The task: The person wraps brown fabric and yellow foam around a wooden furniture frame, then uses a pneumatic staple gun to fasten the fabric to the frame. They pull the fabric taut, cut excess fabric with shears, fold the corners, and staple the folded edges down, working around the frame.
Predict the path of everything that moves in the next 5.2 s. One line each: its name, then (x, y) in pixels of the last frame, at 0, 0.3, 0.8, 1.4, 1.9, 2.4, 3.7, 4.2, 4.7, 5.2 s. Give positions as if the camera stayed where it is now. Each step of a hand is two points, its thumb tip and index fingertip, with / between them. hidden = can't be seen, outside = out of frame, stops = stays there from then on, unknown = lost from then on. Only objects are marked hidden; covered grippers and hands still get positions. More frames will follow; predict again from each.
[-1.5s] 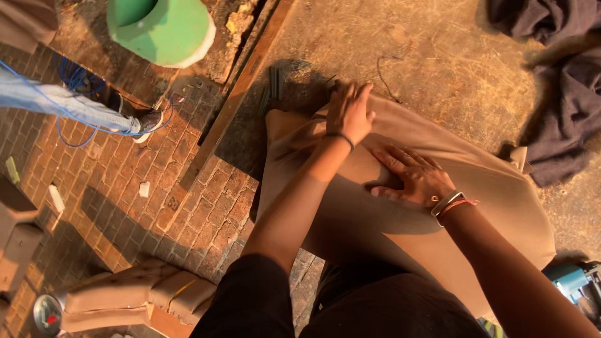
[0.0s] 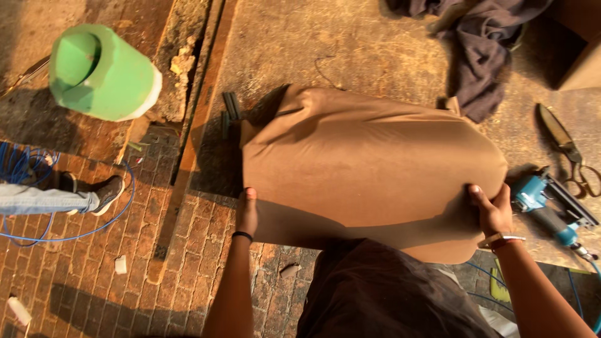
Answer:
wooden furniture frame wrapped in brown fabric: (371, 174) (411, 153) (369, 152) (393, 149) (393, 147) (392, 146) (371, 150) (372, 150) (375, 151) (388, 145)
blue pneumatic staple gun: (547, 206) (547, 206) (547, 206) (547, 206) (547, 206) (547, 206) (500, 194) (447, 78) (437, 89) (433, 105)
left hand: (251, 187)/(256, 190) (232, 178)/(250, 185) (295, 210)/(302, 214) (372, 111)/(342, 76) (385, 73)/(351, 37) (394, 76)/(363, 31) (369, 82)/(374, 45) (371, 88)/(371, 17) (370, 99)/(369, 26) (378, 127)/(355, 47)
right hand: (471, 184)/(487, 175) (593, 87)/(543, 66) (391, 78)/(382, 72) (386, 122)/(384, 126) (395, 102)/(390, 105) (401, 34)/(391, 45) (475, 208)/(499, 196) (421, 79)/(417, 82) (409, 95)/(404, 100) (405, 109)/(406, 115)

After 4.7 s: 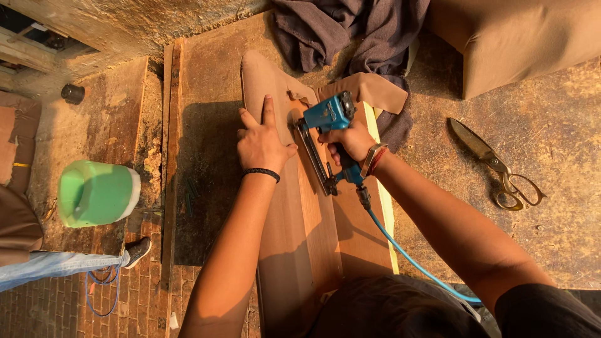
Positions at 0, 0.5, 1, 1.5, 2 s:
wooden furniture frame wrapped in brown fabric: (310, 197) (311, 193) (316, 176) (315, 174) (320, 170)
blue pneumatic staple gun: (330, 136) (342, 145) (369, 134) (371, 157) (371, 157)
left hand: (293, 150)/(264, 94) (298, 178)/(248, 121) (309, 242)/(262, 206) (311, 225)/(261, 187) (320, 201)/(269, 164)
right hand: (323, 138)/(323, 143) (330, 148)/(338, 150) (363, 158)/(354, 128) (320, 176)/(320, 180) (328, 140)/(325, 149)

